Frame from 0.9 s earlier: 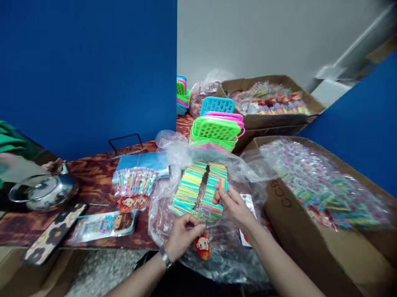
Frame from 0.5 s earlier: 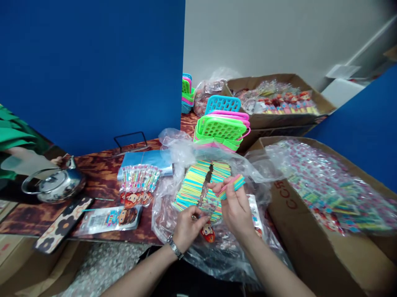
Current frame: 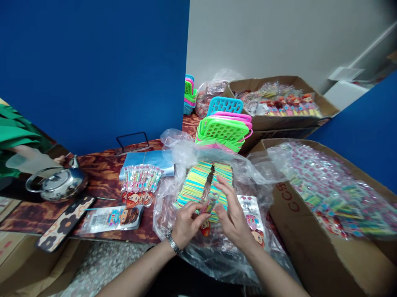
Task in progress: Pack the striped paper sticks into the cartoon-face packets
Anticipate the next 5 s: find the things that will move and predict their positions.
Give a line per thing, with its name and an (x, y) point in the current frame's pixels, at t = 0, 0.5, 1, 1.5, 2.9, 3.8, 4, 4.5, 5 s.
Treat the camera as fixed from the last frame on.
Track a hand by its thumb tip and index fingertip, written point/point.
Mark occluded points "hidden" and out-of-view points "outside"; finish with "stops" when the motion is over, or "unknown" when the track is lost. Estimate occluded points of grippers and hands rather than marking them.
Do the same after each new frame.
cartoon-face packet: (207, 213) (205, 214) (204, 224) (167, 200) (136, 188) stops
cartoon-face packet: (252, 219) (252, 219) (252, 219) (252, 219) (254, 214) (205, 248) (205, 248) (208, 243) (211, 226)
bunch of striped paper sticks: (207, 210) (205, 214) (204, 224) (167, 200) hidden hidden hidden hidden hidden
bunch of striped paper sticks: hidden hidden hidden hidden hidden hidden hidden (218, 203) (212, 214)
left hand: (207, 213)/(206, 210) (197, 214)/(197, 211) (193, 226)/(201, 220) (164, 205)/(164, 204) (235, 222)/(233, 207) (212, 244)/(203, 243) (211, 243)/(204, 243) (209, 237)/(202, 239) (209, 214)/(203, 217)
right hand: (216, 202)/(213, 186) (217, 225)/(214, 226) (212, 240)/(209, 242) (212, 239)/(206, 240) (254, 197)/(248, 197) (214, 210)/(214, 206) (218, 208)/(215, 207) (220, 204)/(219, 205) (209, 220)/(202, 214)

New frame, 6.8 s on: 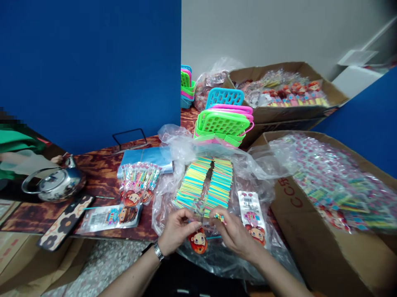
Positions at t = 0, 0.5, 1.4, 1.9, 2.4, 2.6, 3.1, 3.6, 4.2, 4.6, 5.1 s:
cartoon-face packet: (199, 229) (204, 226) (206, 212) (203, 211) (204, 210) (202, 210) (200, 210) (201, 207) (182, 200) (134, 184) (137, 185)
bunch of striped paper sticks: (219, 217) (224, 214) (235, 183) (231, 184) (224, 189) (221, 191) (201, 207) (201, 207) (182, 199) (134, 176) hidden
left hand: (200, 223)/(195, 222) (205, 219)/(198, 220) (206, 214)/(201, 215) (204, 213)/(202, 214) (204, 212)/(202, 213) (204, 212)/(202, 211) (201, 213)/(200, 206) (198, 212)/(201, 206) (177, 206)/(177, 206) (133, 178)/(131, 177) (133, 176)/(124, 169)
right hand: (215, 220)/(208, 217) (220, 216)/(214, 214) (233, 185)/(227, 183) (229, 185)/(219, 182) unknown

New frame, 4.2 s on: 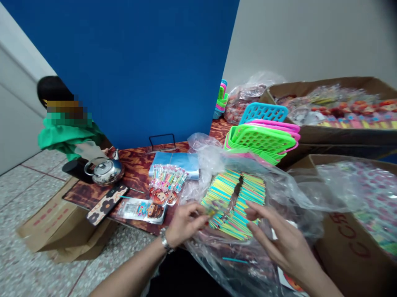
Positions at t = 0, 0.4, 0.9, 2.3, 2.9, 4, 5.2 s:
cartoon-face packet: (211, 210) (162, 184) (164, 185) (163, 185) (163, 185) (163, 185) hidden
cartoon-face packet: (287, 256) (287, 256) (287, 256) (225, 258) (227, 259) (237, 235) (166, 186)
bunch of striped paper sticks: (212, 208) (163, 175) hidden hidden hidden hidden hidden
bunch of striped paper sticks: hidden hidden hidden hidden (242, 219) hidden (166, 179)
left hand: (207, 214)/(205, 214) (163, 178)/(160, 177) (164, 176)/(156, 168) (236, 260)/(225, 259) (234, 259)/(225, 257) (238, 236)/(232, 236) (168, 182)/(167, 183)
right hand: (249, 226)/(244, 205) (276, 218)/(272, 205) (285, 220)/(284, 220) (244, 225)/(245, 221) (250, 223)/(244, 221) unknown

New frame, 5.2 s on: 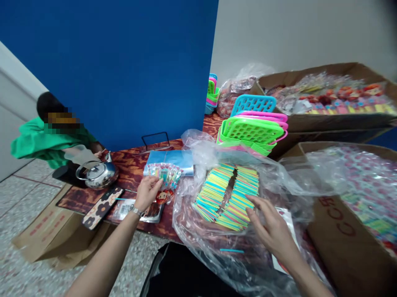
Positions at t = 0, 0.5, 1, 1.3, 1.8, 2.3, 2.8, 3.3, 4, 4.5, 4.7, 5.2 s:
cartoon-face packet: (286, 235) (286, 235) (286, 235) (285, 234) (249, 248) (234, 253) (233, 252) (233, 244) (236, 224) (226, 213) (176, 193) (218, 211)
bunch of striped paper sticks: hidden hidden hidden hidden hidden hidden (238, 209) (250, 204) (253, 202) (225, 212) (178, 190) (218, 211)
left hand: (163, 180)/(163, 182) (159, 175)/(154, 169) (190, 185)/(189, 174) (267, 237)/(268, 228) (252, 243)/(246, 246) (236, 248)/(227, 247) (235, 245)/(226, 245) (233, 239)/(225, 240) (233, 223)/(229, 223) (219, 214)/(220, 211) (181, 194)/(180, 194) (208, 214)/(212, 213)
right hand: (251, 210)/(248, 197) (276, 211)/(275, 208) (289, 214)/(278, 209) (287, 221)/(278, 219) (262, 227)/(255, 226) (239, 213)/(239, 213) (242, 209)/(240, 211) (248, 204)/(245, 209) (250, 203)/(239, 197) (256, 209)/(249, 194) (275, 210)/(270, 200) (231, 219)/(224, 206)

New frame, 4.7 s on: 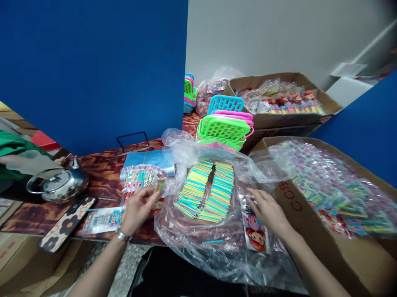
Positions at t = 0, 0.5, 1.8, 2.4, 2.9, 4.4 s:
cartoon-face packet: (156, 195) (196, 208) (138, 187) stops
cartoon-face packet: (254, 224) (254, 224) (254, 224) (218, 224) (205, 232) (213, 218)
bunch of striped paper sticks: (158, 192) (197, 208) hidden hidden hidden hidden
left hand: (161, 195)/(160, 195) (189, 211)/(192, 210) (140, 176)/(131, 166) (217, 217)/(217, 222) (206, 223)/(200, 228) (209, 214)/(205, 219)
right hand: (246, 198)/(242, 190) (208, 213)/(202, 203) (255, 194)/(248, 189) (225, 205)/(223, 208) (224, 199)/(220, 197) (241, 180)/(234, 179)

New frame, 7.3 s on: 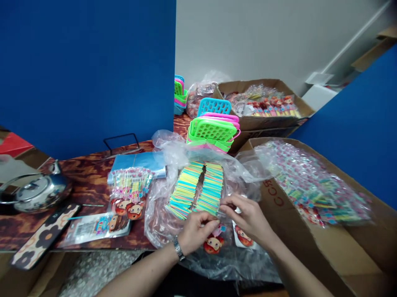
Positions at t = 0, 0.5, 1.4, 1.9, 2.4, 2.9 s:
cartoon-face packet: (215, 233) (201, 235) (198, 229) (201, 214) (196, 206) (170, 202)
bunch of striped paper sticks: hidden hidden (217, 183) (223, 187) (196, 205) (169, 202)
left hand: (219, 221)/(220, 226) (205, 228)/(198, 230) (200, 222)/(194, 226) (200, 213)/(197, 216) (197, 211)/(197, 208) (167, 205)/(168, 204)
right hand: (223, 205)/(222, 207) (213, 185)/(209, 175) (216, 182)/(214, 184) (223, 186)/(216, 185) (216, 199)/(211, 181) (219, 202)/(213, 187)

